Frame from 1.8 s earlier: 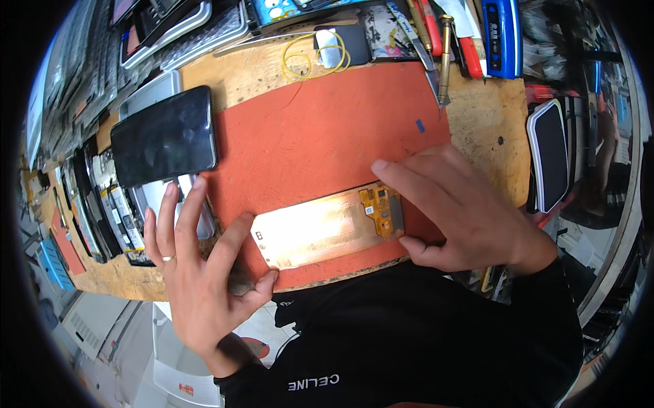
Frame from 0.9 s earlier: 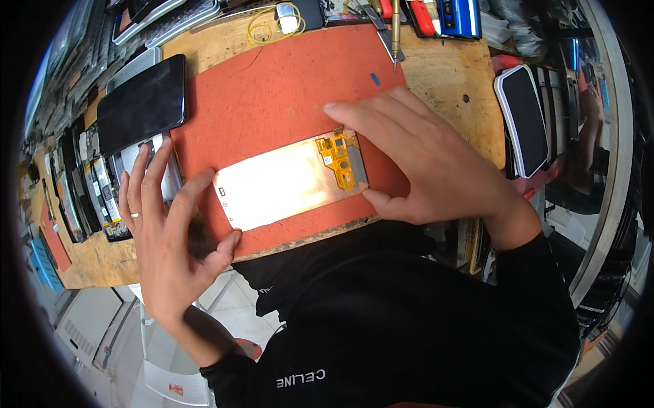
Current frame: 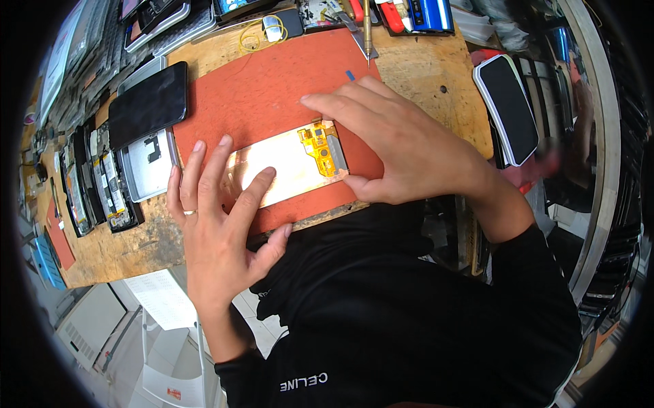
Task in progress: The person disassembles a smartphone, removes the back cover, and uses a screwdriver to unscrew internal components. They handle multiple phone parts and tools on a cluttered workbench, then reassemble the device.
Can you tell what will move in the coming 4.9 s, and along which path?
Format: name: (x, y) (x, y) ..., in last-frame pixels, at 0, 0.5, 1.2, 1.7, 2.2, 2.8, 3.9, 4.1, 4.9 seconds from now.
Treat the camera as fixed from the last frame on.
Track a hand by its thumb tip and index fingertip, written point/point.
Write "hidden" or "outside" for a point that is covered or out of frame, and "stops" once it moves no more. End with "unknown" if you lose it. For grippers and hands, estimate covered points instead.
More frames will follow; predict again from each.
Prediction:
phone display panel with copper back: (284, 165) (276, 169) (276, 170) (282, 173) (294, 179) (299, 240) hidden hidden hidden
left hand: (279, 227)/(263, 171) (236, 246)/(164, 193) (233, 229)/(205, 186) (275, 210)/(250, 143) (307, 231)/(293, 141) (307, 261)/(317, 187) unknown
right hand: (351, 169)/(307, 98) (351, 167)/(309, 98) (466, 146)/(496, 92) (449, 140)/(458, 107) (448, 139)/(453, 112) (397, 175)/(343, 191) unknown

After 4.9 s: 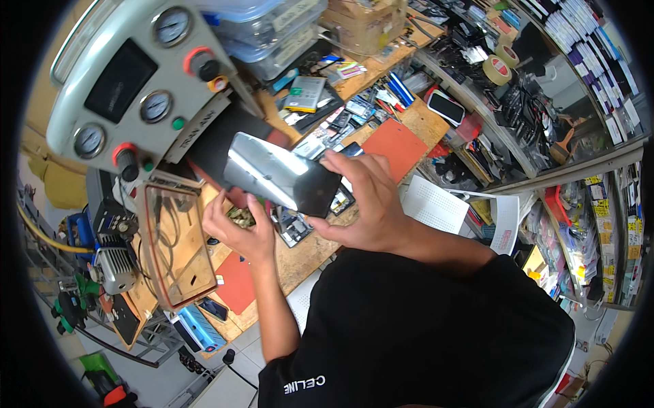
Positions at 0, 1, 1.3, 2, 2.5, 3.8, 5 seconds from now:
phone display panel with copper back: (281, 174) (244, 157) (227, 148) (219, 143) (219, 143) hidden hidden
clear laminating machine door: (178, 245) (178, 245) (178, 245) (178, 245) (178, 245) (199, 161) (227, 151)
laminating tray with black pad: (227, 148) (241, 167) (232, 153) (221, 147) (218, 143) (227, 129) (227, 129)
left hand: (246, 193)/(220, 190) (260, 209)/(262, 202) (224, 196)/(229, 190) (246, 189)/(227, 176) (235, 191)/(221, 187) (219, 132)/(220, 149) (205, 139)/(191, 144)
right hand: (318, 217)/(329, 150) (276, 204)/(283, 143) (279, 164)/(279, 139) (256, 133)/(261, 129) (253, 145)/(246, 133) (591, 95)/(582, 96) (413, 23)/(411, 25)

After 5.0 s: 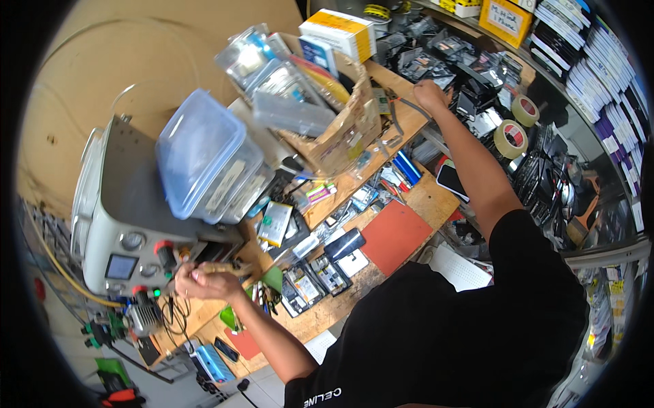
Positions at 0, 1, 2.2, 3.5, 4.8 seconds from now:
clear laminating machine door: (217, 269) (203, 287) (213, 291) (201, 276) (201, 269)
left hand: (194, 271)/(188, 264) (206, 283)/(208, 277) (163, 273)/(155, 267) (223, 238)/(187, 255) (373, 380)/(354, 368)
right hand: (415, 88)/(415, 89) (417, 77)/(425, 77) (416, 77)/(424, 78) (416, 77)/(426, 79) (419, 73)/(432, 75)

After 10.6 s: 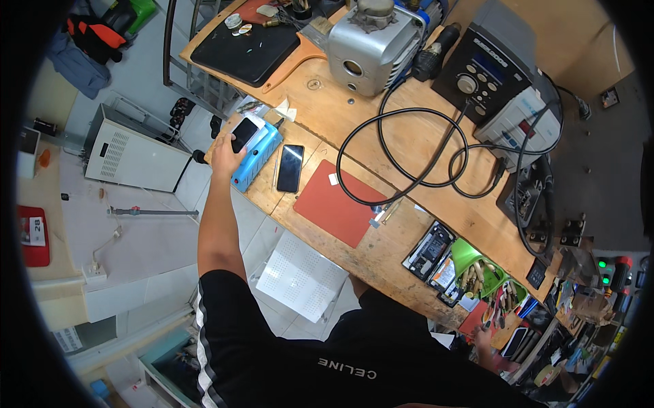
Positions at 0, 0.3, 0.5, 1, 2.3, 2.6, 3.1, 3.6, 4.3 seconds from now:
white smartphone: (243, 134) (244, 135) (244, 135) (240, 136) (477, 329) (494, 312) (502, 312) (494, 330) (509, 346)
left hand: (244, 149)/(233, 136) (245, 150)/(234, 137) (246, 150)/(233, 137) (240, 156)/(224, 142) (449, 330)/(444, 310) (470, 318)/(469, 300) (478, 313)/(482, 295) (476, 329)/(481, 311) (460, 319)/(464, 314)
right hand: (474, 324)/(471, 325) (456, 334)/(454, 336) (459, 329)/(457, 330) (451, 331)/(449, 334) (470, 316)/(470, 313) (486, 305)/(485, 303) (494, 307)/(496, 302) (481, 333)/(495, 319) (502, 348)/(503, 328)

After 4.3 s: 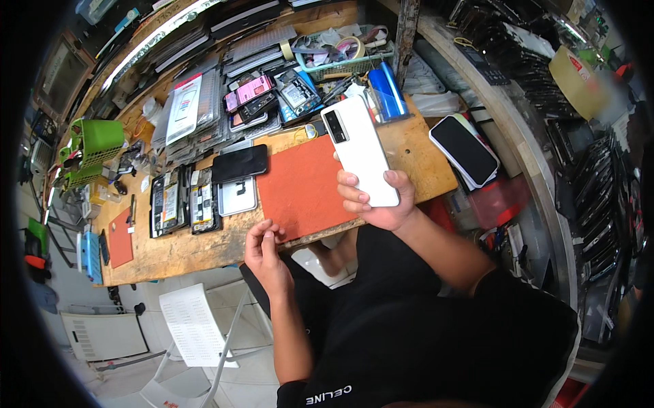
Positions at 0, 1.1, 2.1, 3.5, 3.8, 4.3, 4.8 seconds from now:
white smartphone: (360, 153) (314, 198) (322, 196) (312, 170) (325, 183) (330, 192) (338, 197)
left hand: (269, 230)/(268, 220) (278, 195)/(269, 185) (318, 202)/(313, 191) (308, 168)/(296, 164) (334, 184)/(327, 173) (334, 199)/(329, 192) (302, 205)/(296, 201)
right hand: (392, 177)/(337, 158) (302, 179)/(304, 177) (363, 192)/(364, 191) (347, 165)/(349, 165) (368, 180)/(370, 179) (367, 190)/(366, 185) (327, 166)/(326, 164)

